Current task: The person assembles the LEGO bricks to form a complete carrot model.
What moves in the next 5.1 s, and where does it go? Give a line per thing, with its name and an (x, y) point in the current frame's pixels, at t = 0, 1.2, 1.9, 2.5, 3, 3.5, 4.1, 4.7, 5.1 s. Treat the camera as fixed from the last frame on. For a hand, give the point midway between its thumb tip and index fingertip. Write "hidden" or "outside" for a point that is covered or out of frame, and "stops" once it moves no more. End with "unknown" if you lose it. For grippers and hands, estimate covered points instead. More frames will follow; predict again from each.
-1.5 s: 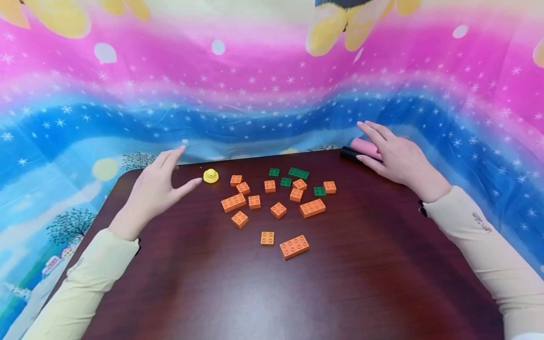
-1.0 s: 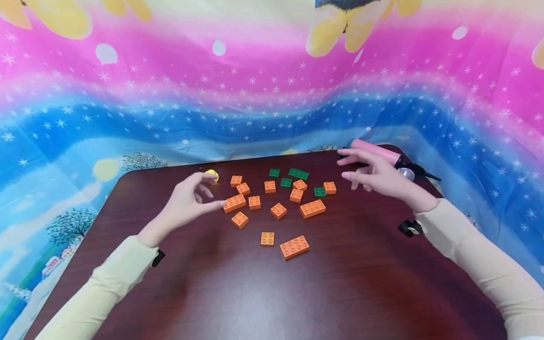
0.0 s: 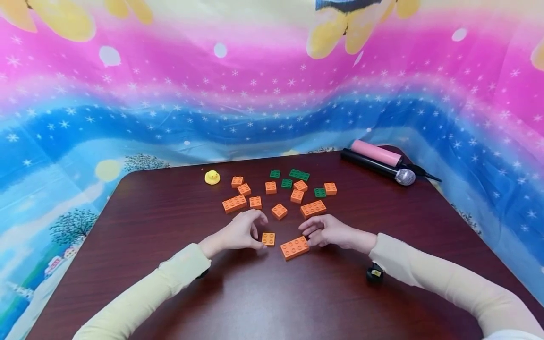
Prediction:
light orange square LEGO plate: (269, 239) (274, 241) (285, 246) stops
long orange LEGO brick: (294, 247) (295, 246) (287, 237) (281, 238) stops
left hand: (263, 235) (269, 240) stops
right hand: (299, 235) (295, 243) (287, 236) stops

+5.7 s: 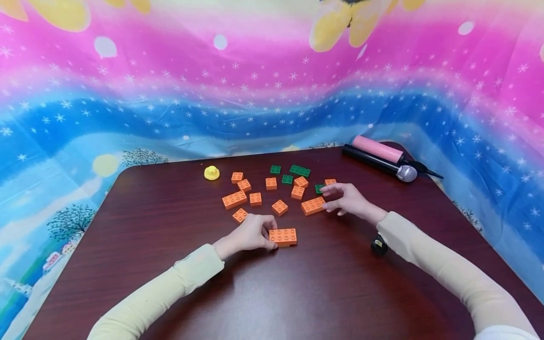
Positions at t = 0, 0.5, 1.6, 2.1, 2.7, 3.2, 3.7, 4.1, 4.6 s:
long orange LEGO brick: (313, 205) (314, 206) (301, 212) (297, 227) (297, 229) stops
right hand: (317, 197) (311, 202) (299, 210) (294, 226) (294, 231) stops

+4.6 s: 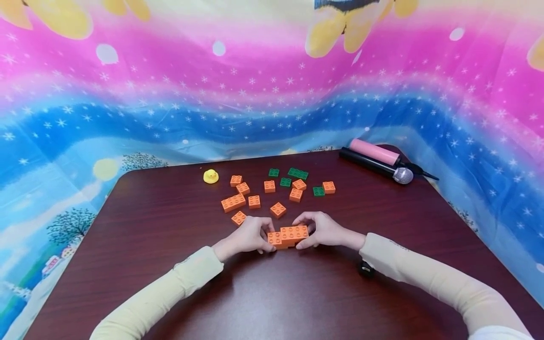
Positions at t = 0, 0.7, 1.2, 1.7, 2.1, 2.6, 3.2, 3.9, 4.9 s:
long orange LEGO brick: (233, 202) (233, 202) (233, 202) (233, 202) (233, 202) (233, 201) (238, 199) (265, 226) (268, 230)
left hand: (271, 243) (271, 243) (269, 239) (230, 200) (226, 203) (224, 204) (231, 201) (256, 228) (265, 232)
right hand: (290, 234) (279, 237) (280, 236) stops

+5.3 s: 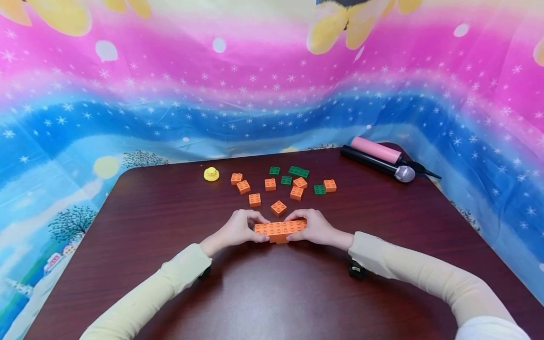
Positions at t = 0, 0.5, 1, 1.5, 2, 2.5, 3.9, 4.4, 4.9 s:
square orange LEGO brick: (240, 217) (240, 217) (240, 217) (240, 217) (240, 217) (240, 216) (260, 223) stops
left hand: (267, 231) (266, 232) (266, 232) (252, 215) (238, 216) (238, 218) (259, 224) stops

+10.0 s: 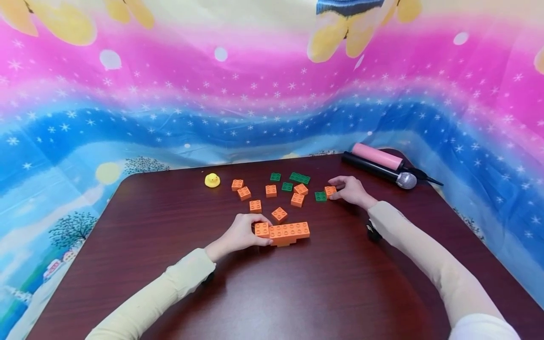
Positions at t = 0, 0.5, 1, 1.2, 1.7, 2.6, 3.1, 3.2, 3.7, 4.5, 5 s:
square orange LEGO brick: (331, 192) (329, 190) (306, 215) (305, 221) stops
left hand: (269, 233) (269, 233) (269, 233) (269, 233) (270, 233) (271, 233) (278, 230) stops
right hand: (325, 188) (321, 187) (299, 211) (297, 218) (296, 222) stops

